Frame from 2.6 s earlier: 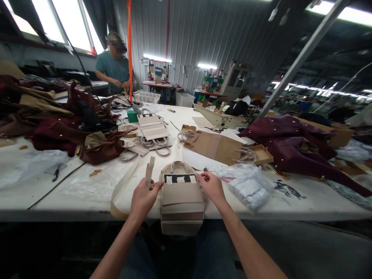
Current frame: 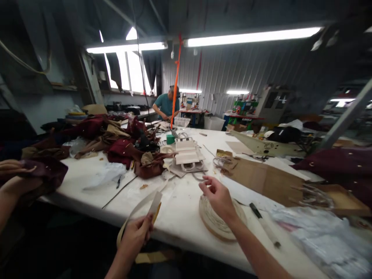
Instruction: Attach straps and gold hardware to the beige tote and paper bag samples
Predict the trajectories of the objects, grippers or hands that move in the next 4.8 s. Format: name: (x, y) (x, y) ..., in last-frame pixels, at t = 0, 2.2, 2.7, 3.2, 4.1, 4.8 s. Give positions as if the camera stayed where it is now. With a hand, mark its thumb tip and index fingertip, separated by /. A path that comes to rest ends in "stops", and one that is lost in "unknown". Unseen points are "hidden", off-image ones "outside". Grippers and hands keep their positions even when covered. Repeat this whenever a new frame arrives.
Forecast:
long beige strap: (133, 213) (135, 200) stops
brown bag panel with handles: (264, 181) (261, 172) (266, 169) (269, 225) (233, 252) (232, 250)
right hand: (203, 180)/(204, 176) (270, 187)/(271, 168) (272, 163)/(278, 161) (286, 202)/(280, 205) (222, 207)/(218, 196) (228, 206)/(234, 198)

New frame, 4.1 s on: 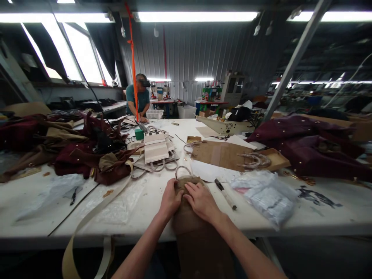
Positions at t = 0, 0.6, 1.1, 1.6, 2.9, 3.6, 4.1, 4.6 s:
brown bag panel with handles: (198, 232) (198, 231) (194, 226) (198, 230) (193, 210) (194, 226) (196, 231) (195, 225)
clear plastic bag of white pieces: (267, 195) (267, 195) (267, 195) (267, 195) (267, 195) (261, 188) (266, 192) (271, 190)
left hand: (181, 191)/(178, 182) (182, 193)/(177, 183) (181, 196)/(175, 183) (178, 196)/(177, 184) (182, 188)/(174, 176) (183, 189)/(175, 177) stops
right hand: (186, 195)/(184, 184) (193, 191)/(199, 182) unknown

